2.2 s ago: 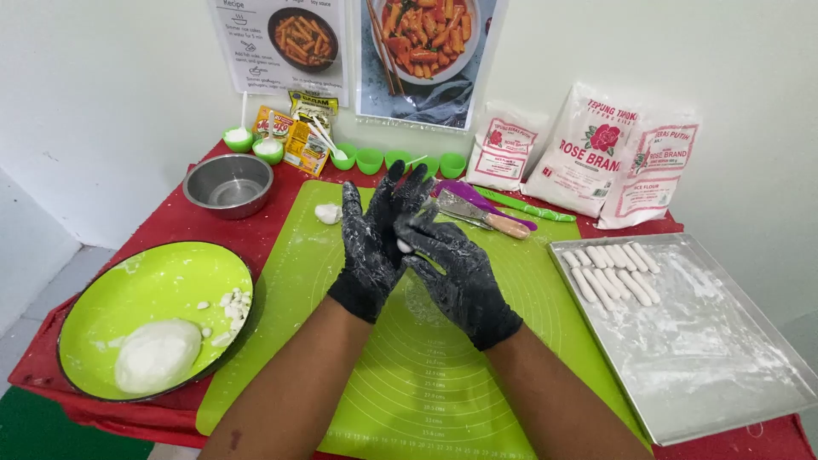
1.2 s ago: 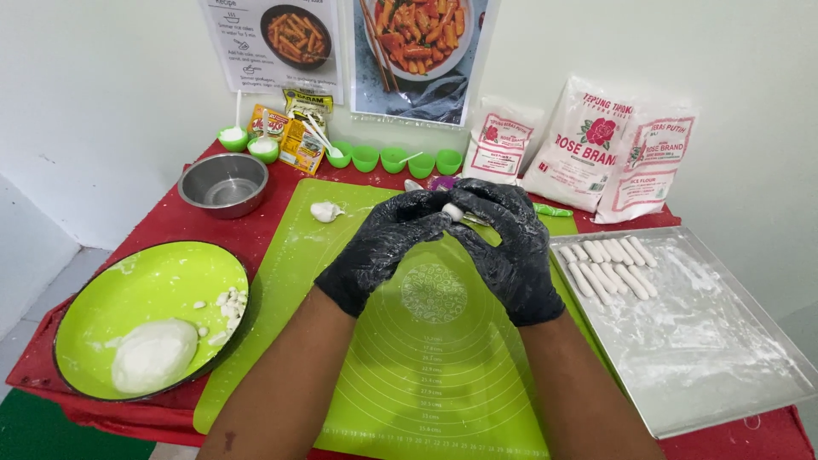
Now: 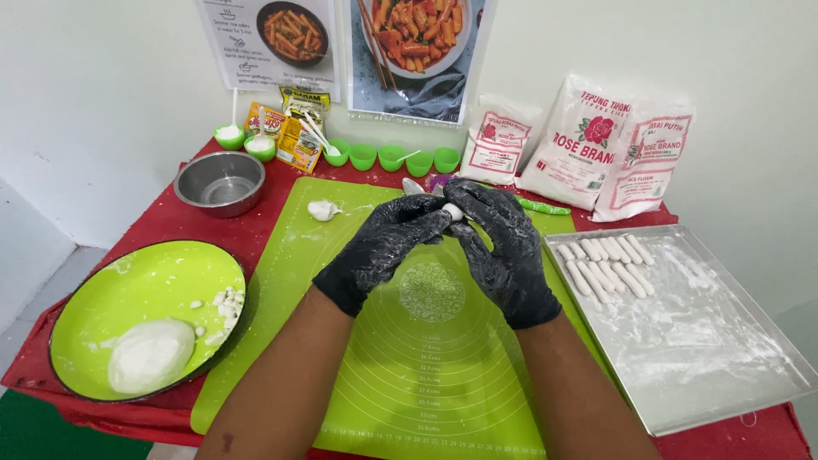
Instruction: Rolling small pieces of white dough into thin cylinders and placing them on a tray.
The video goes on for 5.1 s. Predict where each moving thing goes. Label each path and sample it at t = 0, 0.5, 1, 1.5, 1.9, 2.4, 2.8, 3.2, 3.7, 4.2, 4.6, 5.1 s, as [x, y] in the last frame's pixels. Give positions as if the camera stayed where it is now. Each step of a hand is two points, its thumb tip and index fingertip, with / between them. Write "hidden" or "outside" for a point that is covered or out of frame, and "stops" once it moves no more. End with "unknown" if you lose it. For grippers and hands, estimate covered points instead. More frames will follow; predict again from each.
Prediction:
small piece of white dough: [452, 212] [447, 211] [446, 208] [446, 213] [452, 213] [457, 219] [464, 286] [461, 296] stops
left hand: [454, 210]/[458, 197] [458, 207]/[461, 197] [447, 207]/[447, 192] [463, 210]/[466, 195] [451, 209]/[456, 192] [434, 206]/[439, 202] [423, 187]/[424, 190] [424, 189]/[428, 190] [425, 189]/[430, 191] [428, 208]/[433, 199] [427, 220]/[403, 188] [452, 369]/[426, 304]
right hand: [450, 221]/[451, 189] [445, 225]/[450, 195] [460, 214]/[458, 188] [441, 227]/[448, 194] [453, 220]/[452, 190] [444, 233]/[450, 202] [453, 299]/[456, 279] [458, 313]/[460, 284] [453, 297]/[451, 280] [482, 270]/[469, 254] [489, 275]/[470, 260] [452, 323]/[453, 267]

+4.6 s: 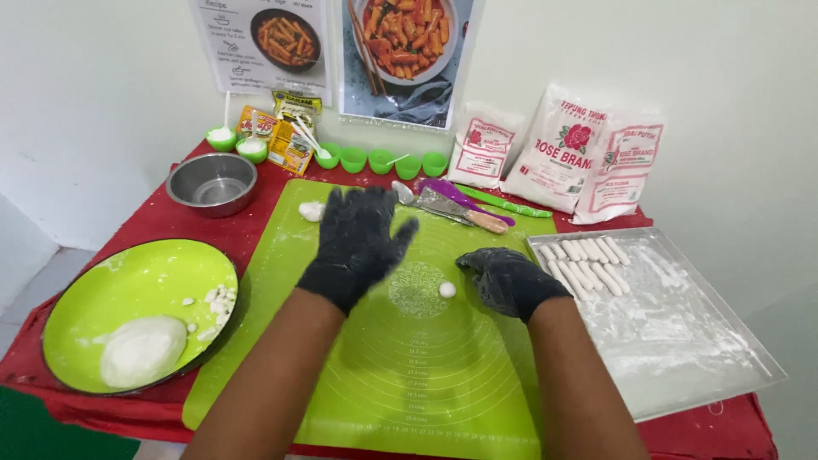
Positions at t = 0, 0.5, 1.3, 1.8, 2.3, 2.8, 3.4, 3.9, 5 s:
small piece of white dough: [447, 290] [446, 291] [451, 304] [452, 307] [454, 311] [456, 314] [457, 316] hidden hidden
left hand: [415, 219]/[393, 189] [440, 362]/[414, 301] [439, 359]/[401, 294] [439, 362]/[400, 292] [440, 362]/[402, 294] [438, 362]/[397, 292] [440, 366]/[399, 293] [444, 370]/[397, 295] [448, 370]/[394, 292]
right hand: [475, 273]/[457, 259] [439, 319]/[441, 265] [445, 363]/[453, 297] [412, 282]/[426, 234] [455, 381]/[457, 311] [401, 257]/[413, 213] [463, 393]/[464, 318] [397, 267]/[415, 224] [438, 370]/[440, 300]

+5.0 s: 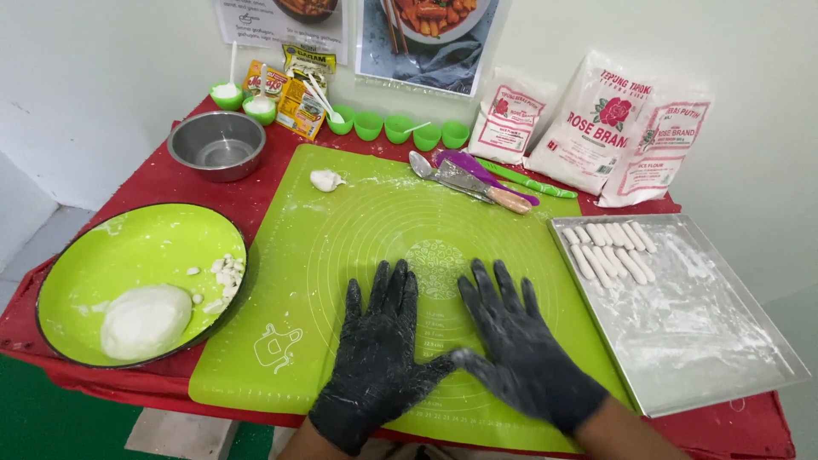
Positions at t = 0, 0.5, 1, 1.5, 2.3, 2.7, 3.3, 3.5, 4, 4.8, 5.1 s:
small piece of white dough: hidden hidden [474, 293] [464, 261] [474, 265] [474, 265] [465, 247] [468, 265] [467, 263] [483, 291] [474, 290]
left hand: [465, 355]/[411, 271] [459, 354]/[411, 272] [459, 355]/[413, 272] [459, 353]/[413, 271] [484, 391]/[466, 300] [509, 423]/[497, 329] [511, 410]/[498, 318] [512, 413]/[493, 320] [469, 370]/[454, 293] [448, 353]/[411, 271] [449, 354]/[412, 273]
right hand: [455, 355]/[461, 283] [437, 231]/[444, 183] [483, 373]/[485, 294] [446, 279]/[467, 222] [493, 300]/[504, 233] [493, 327]/[513, 270] [457, 270]/[469, 223] [474, 319]/[475, 264] [458, 302]/[476, 243] [491, 365]/[497, 291] [466, 351]/[478, 281]

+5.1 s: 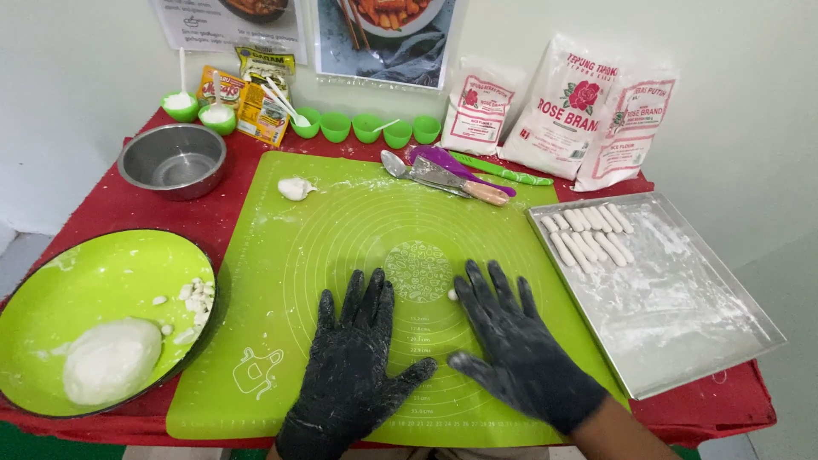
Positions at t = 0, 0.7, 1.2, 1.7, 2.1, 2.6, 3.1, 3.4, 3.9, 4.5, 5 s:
small piece of white dough: [454, 294] [439, 274] [461, 303] [463, 298] [464, 295] [466, 291] [438, 254] [435, 250] [466, 288] [447, 266] [453, 271]
right hand: [451, 358]/[457, 286] [421, 310]/[438, 240] [468, 372]/[468, 292] [397, 244]/[421, 189] [414, 302]/[428, 234] [485, 348]/[490, 275] [414, 254]/[432, 199] [416, 255]/[423, 200] [491, 364]/[486, 285] [433, 282]/[444, 221] [454, 316]/[457, 243]

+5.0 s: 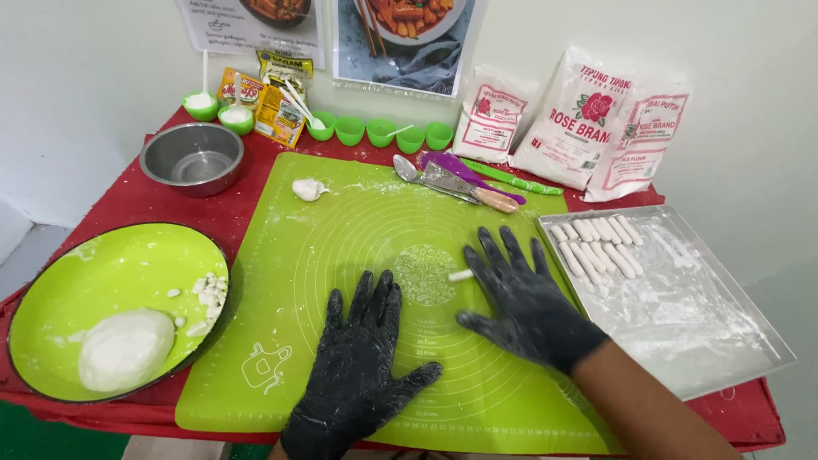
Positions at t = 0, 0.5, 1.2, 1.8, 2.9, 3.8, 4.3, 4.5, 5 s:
small piece of white dough: [461, 275] [469, 304] [438, 256] [476, 296] [476, 290] [463, 270] [485, 299] [479, 291] [469, 283]
right hand: [461, 319]/[466, 248] [468, 381]/[476, 297] [417, 274]/[426, 216] [477, 374]/[480, 292] [487, 367]/[495, 287] [461, 307]/[467, 238] [507, 364]/[510, 286] [480, 338]/[487, 266] [481, 291]/[463, 261]

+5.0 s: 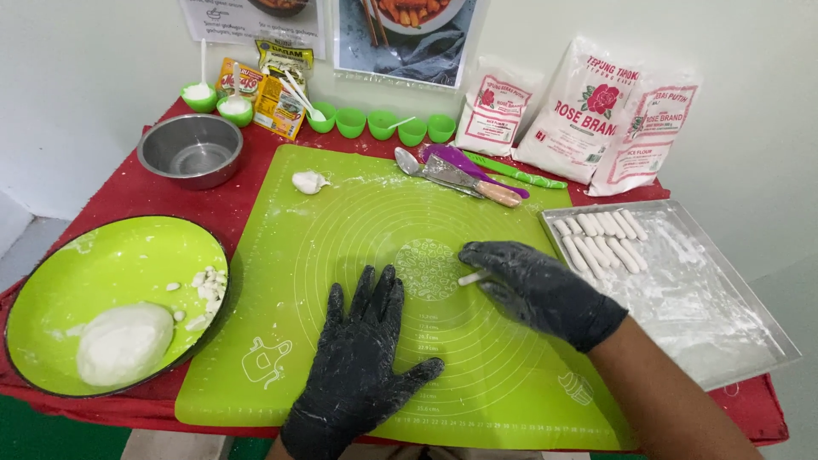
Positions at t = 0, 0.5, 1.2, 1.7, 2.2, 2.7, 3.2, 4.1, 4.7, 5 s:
small piece of white dough: [472, 279] [476, 284] [478, 291] [509, 263] [669, 245] [658, 255] [649, 254] stops
right hand: [484, 287]/[465, 255] [480, 296]/[464, 267] [480, 300]/[467, 286] [514, 261]/[497, 245] [687, 241]/[667, 218] [662, 246]/[655, 239] [662, 244]/[645, 238] [645, 243]/[645, 240] [651, 242]/[649, 243] [659, 251]/[651, 244]

